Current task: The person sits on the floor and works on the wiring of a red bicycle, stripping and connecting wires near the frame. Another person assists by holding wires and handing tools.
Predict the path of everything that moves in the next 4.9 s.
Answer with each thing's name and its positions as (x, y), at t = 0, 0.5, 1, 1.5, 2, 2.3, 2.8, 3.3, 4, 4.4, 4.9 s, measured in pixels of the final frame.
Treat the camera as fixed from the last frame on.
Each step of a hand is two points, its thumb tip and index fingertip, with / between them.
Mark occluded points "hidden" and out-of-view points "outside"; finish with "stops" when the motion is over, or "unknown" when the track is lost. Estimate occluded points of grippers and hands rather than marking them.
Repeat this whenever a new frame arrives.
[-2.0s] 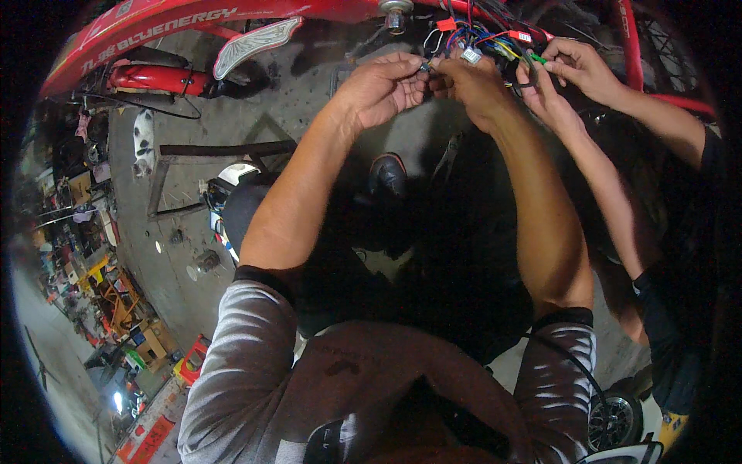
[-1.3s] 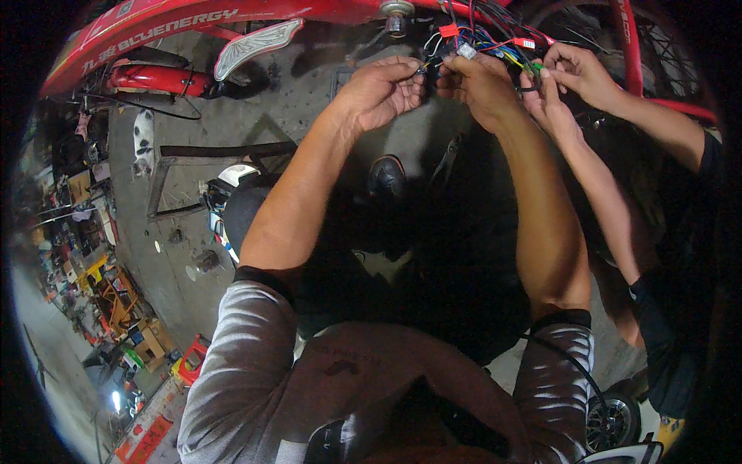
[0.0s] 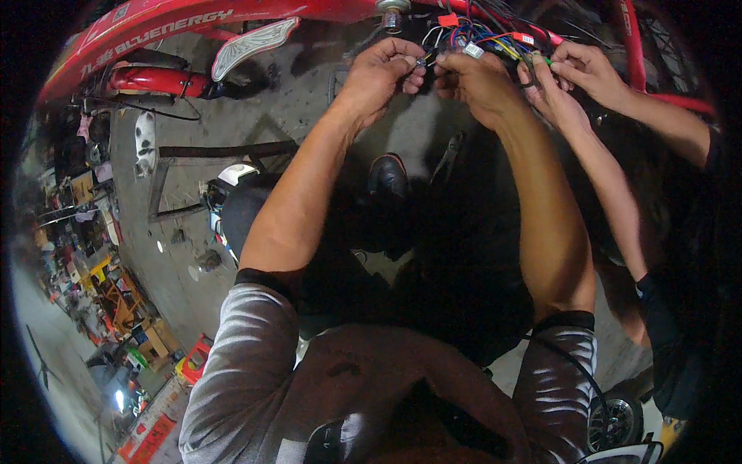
bundle of multicolored wires: (478, 38) (478, 37) (478, 35) (477, 36) (474, 37) (476, 39) (478, 41) (484, 43) (485, 49) (485, 51) (478, 44)
left hand: (412, 59)/(420, 54) (416, 61)/(425, 56) (416, 61)/(426, 57) (413, 61)/(424, 58) (413, 58)/(418, 55) (418, 66)/(419, 56) (424, 72)/(416, 70) (424, 69)/(418, 72) (458, 67)/(457, 69) (450, 67)/(462, 70) (436, 57)/(452, 57)
right hand: (440, 58)/(435, 65) (439, 58)/(434, 61) (439, 59)/(434, 63) (437, 59)/(434, 66) (433, 59)/(431, 71) (436, 63)/(436, 66) (434, 65)/(440, 74) (437, 74)/(437, 85) (498, 146)/(501, 147) (542, 69)/(532, 54) (542, 86)/(539, 74)

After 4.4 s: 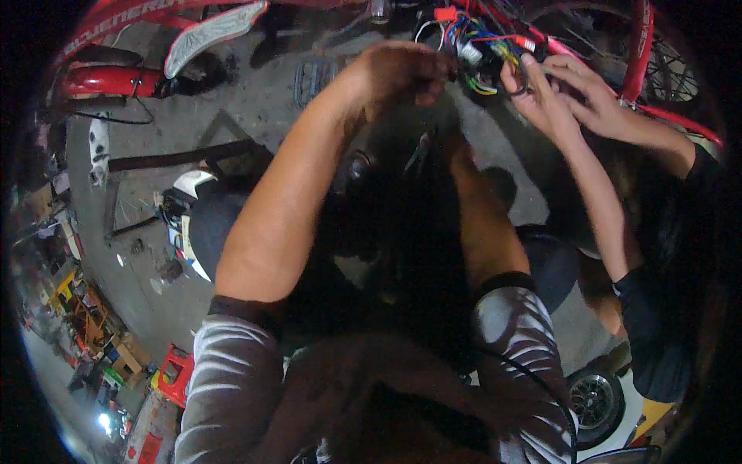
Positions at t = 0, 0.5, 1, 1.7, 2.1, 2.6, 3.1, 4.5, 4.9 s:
thin metal spoke: hidden hidden (512, 51) (501, 32) (499, 32) (497, 30) (493, 30) (479, 29) (491, 27)
small white plastic connector: hidden hidden hidden (430, 41) (433, 45) (431, 48) (429, 52) (409, 41) (417, 40)
bundle of multicolored wires: (478, 49) (474, 41) (470, 37) (458, 23) (458, 22) (456, 22) (456, 22) (445, 21) (449, 19)
left hand: (437, 63)/(449, 66) (425, 52)/(443, 53) (429, 43)/(438, 50) (422, 36)/(430, 48) (424, 37)/(432, 49) (423, 38)/(431, 50) (424, 40)/(433, 51) (400, 31)/(407, 44) (413, 33)/(412, 45)
right hand: (532, 70)/(522, 54) (527, 86)/(524, 74) (486, 78)/(480, 69) (465, 34)/(468, 29) (469, 33)/(469, 30) (469, 32)/(467, 27) (466, 34)/(466, 29) (477, 25)/(463, 21) (484, 25)/(474, 20)

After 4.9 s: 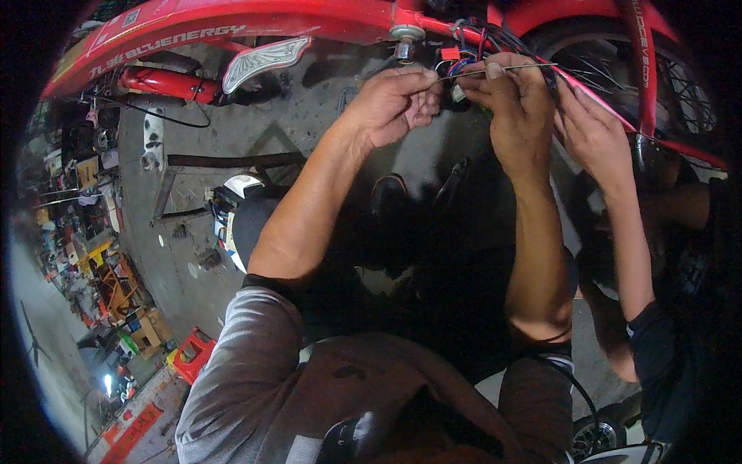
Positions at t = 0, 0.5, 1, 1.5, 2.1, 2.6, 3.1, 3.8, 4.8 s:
left hand: (434, 75)/(433, 86) (434, 73)/(436, 86) (435, 78)/(437, 88) (437, 76)/(440, 88) (440, 75)/(440, 87) (443, 74)/(445, 88) (443, 73)/(448, 86) (441, 78)/(448, 86) (444, 87)/(439, 81)

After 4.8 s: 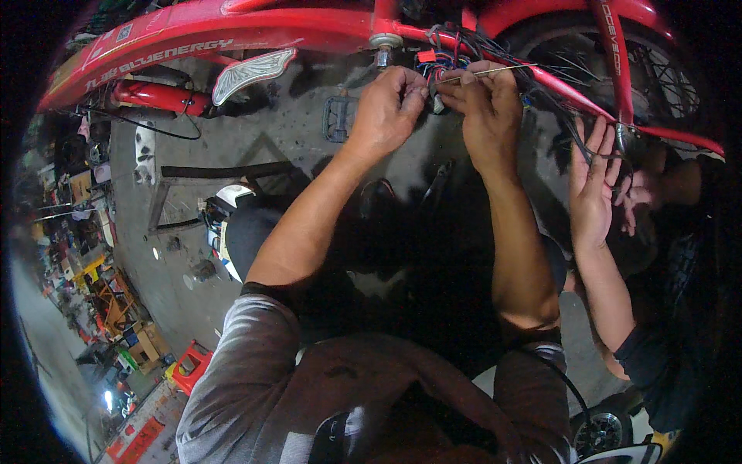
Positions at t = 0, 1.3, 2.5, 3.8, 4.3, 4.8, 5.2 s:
thin metal spoke: (487, 72) (484, 68) (490, 71) (469, 89) stops
small white plastic connector: (425, 88) (426, 83) (450, 69) (456, 77) stops
bundle of multicolored wires: (448, 65) (447, 66) (462, 53) (472, 68) stops
left hand: (423, 91)/(418, 85) (421, 87)/(419, 82) (440, 69)/(443, 70) (454, 80)/(454, 76) (455, 82)/(454, 79) (457, 88)/(457, 84) (455, 87)/(458, 84)
right hand: (467, 74)/(470, 68) (466, 71)/(467, 66) (464, 69)/(467, 64) (469, 94)/(465, 87) (468, 94)/(461, 88) (472, 97)/(462, 89) (476, 99)/(468, 90)

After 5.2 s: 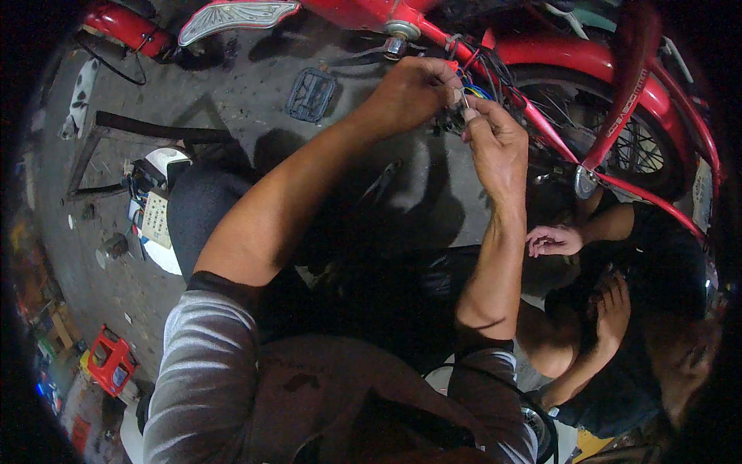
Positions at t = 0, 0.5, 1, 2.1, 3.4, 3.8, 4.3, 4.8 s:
thin metal spoke: (468, 108) (468, 110) (467, 107) (467, 105) (465, 112) (497, 160) (499, 118) (525, 109)
small white plastic connector: (459, 93) (459, 93) (459, 92) (460, 90) (455, 99) (458, 104) (462, 114) (463, 117)
left hand: (455, 97)/(458, 95) (455, 97)/(457, 94) (457, 98)/(457, 93) (458, 96)/(456, 91) (446, 97)/(449, 91) (454, 104)/(456, 97) (457, 115)/(462, 108) (461, 117)/(461, 112)
right hand: (471, 114)/(463, 103) (470, 114)/(463, 103) (468, 113)/(461, 102) (466, 112)/(462, 99) (473, 120)/(471, 103) (494, 120)/(489, 103) (512, 113)/(508, 103) (504, 109)/(502, 106)

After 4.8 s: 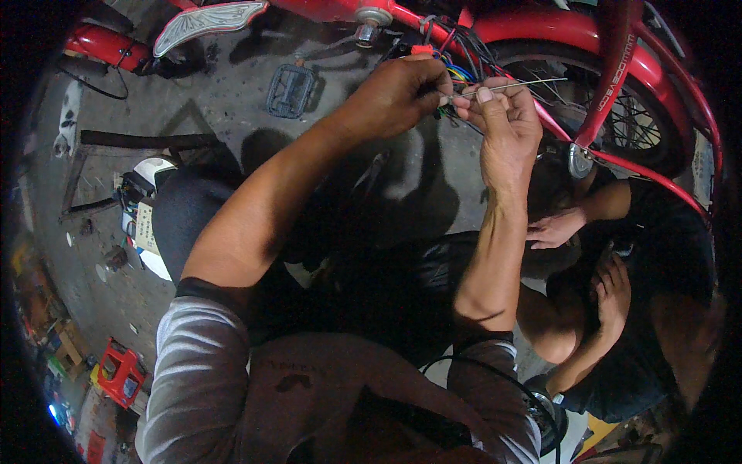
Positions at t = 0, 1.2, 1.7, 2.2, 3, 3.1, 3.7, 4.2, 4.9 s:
thin metal spoke: (508, 86) (505, 93) (516, 95) (487, 82) (488, 114) (484, 109) (479, 114) (478, 115) (468, 118)
small white plastic connector: (444, 100) (444, 99) (441, 81) (436, 90) (430, 103) (430, 102) (430, 111) (417, 106) (415, 108)
bundle of multicolored wires: (460, 75) (459, 76) (459, 78) (444, 75) stops
left hand: (442, 100)/(441, 95) (440, 99)/(442, 94) (441, 85)/(439, 83) (416, 60)/(418, 55) (426, 94)/(422, 96) (426, 95)/(422, 97) (432, 100)/(433, 100) (430, 89)/(429, 99) (436, 95)/(432, 102)
right hand: (485, 87)/(484, 85) (483, 90)/(482, 90) (500, 91)/(499, 87) (468, 102)/(461, 91) (446, 121)/(451, 117) (442, 115)/(449, 112) (443, 115)/(447, 113) (453, 113)/(446, 115) (446, 115)/(443, 114)

